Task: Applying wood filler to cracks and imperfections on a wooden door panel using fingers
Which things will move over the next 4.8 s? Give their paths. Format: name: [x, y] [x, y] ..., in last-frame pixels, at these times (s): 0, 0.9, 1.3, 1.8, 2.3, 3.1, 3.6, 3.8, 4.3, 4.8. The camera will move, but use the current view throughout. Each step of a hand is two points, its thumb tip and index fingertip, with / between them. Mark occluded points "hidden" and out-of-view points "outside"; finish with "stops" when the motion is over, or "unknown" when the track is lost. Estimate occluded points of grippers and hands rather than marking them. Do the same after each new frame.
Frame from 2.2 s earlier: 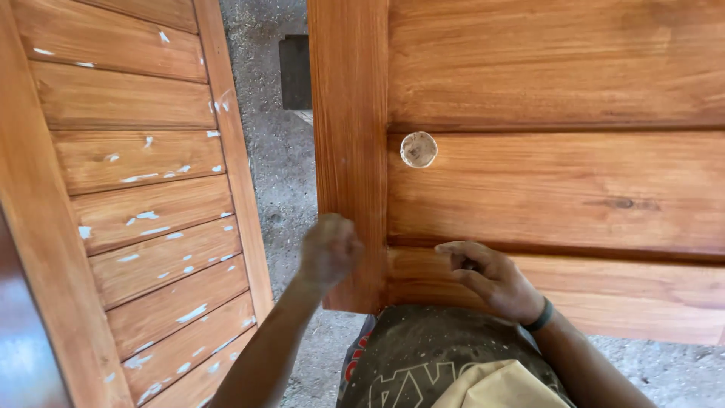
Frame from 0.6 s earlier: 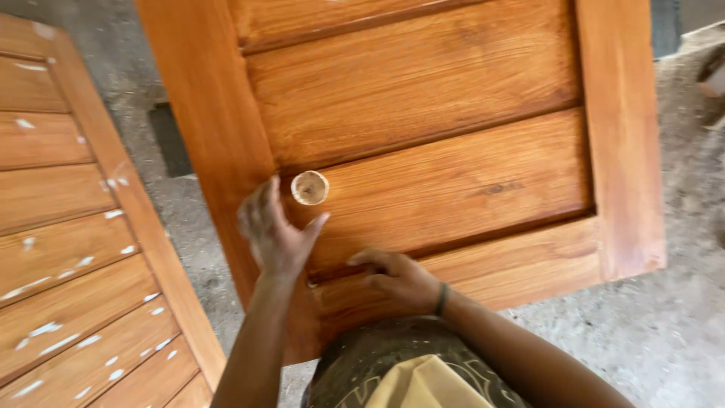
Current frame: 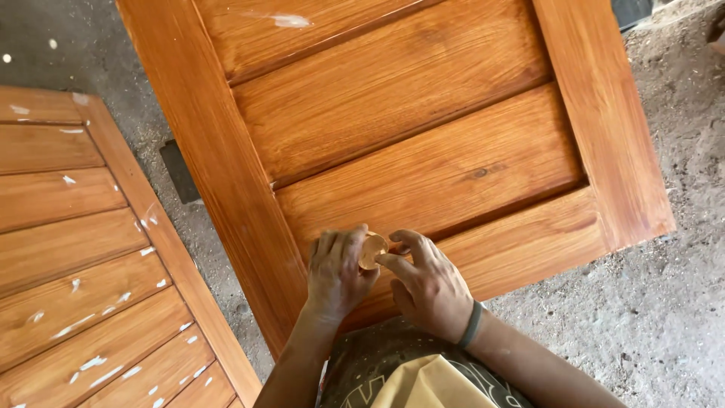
small cup of wood filler: [370, 250] [381, 270] [344, 258] [337, 257] [358, 262] [390, 265] [397, 265] [404, 273] [351, 258] [351, 259]
left hand: [372, 254]/[362, 226] [384, 273]/[374, 241] [361, 263]/[339, 238] [354, 261]/[332, 238] [372, 265]/[357, 237] [408, 272]/[377, 246] [407, 278]/[384, 245] [419, 279]/[395, 246] [370, 263]/[347, 241] [370, 264]/[347, 243]
right hand: [398, 276]/[382, 256] [404, 296]/[385, 288] [485, 252]/[474, 232] [583, 223]/[578, 204] [547, 239]/[546, 216] [434, 309]/[413, 272] [435, 305]/[414, 284] [429, 299]/[414, 288] [575, 237]/[568, 215] [574, 214]/[568, 215]

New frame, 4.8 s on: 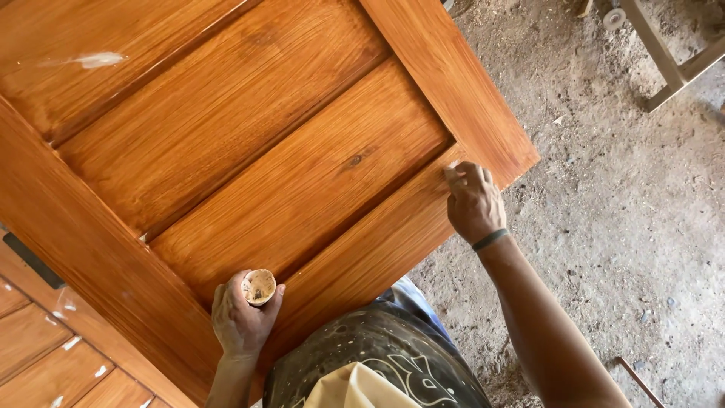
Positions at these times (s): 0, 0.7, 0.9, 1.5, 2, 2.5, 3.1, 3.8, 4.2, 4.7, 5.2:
right hand: [453, 176]/[451, 177] [463, 172]/[452, 170] [449, 181]/[444, 177] [461, 172]/[451, 172] [467, 164]/[459, 164] [449, 173]/[438, 175] [483, 166]/[469, 169] [469, 176]/[458, 178] [459, 176]/[455, 188] [460, 177]/[452, 176] [475, 186]/[465, 183]

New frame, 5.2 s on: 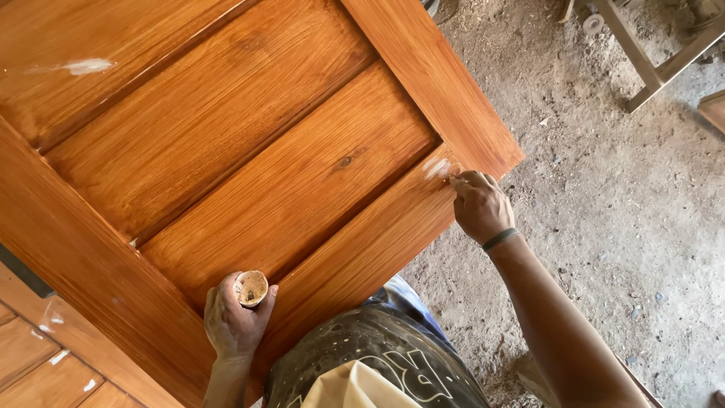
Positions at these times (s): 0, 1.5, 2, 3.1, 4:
small cup of wood filler: [250, 289] [252, 287] [252, 287] [253, 287] [328, 297]
left hand: [274, 287]/[239, 274] [276, 285]/[240, 274] [276, 284]/[241, 273] [277, 285]/[241, 274] [344, 301]/[311, 275]
right hand: [462, 185]/[453, 181] [434, 199]/[426, 195] [431, 207]/[420, 202] [429, 199]/[422, 200] [362, 323]/[333, 312]

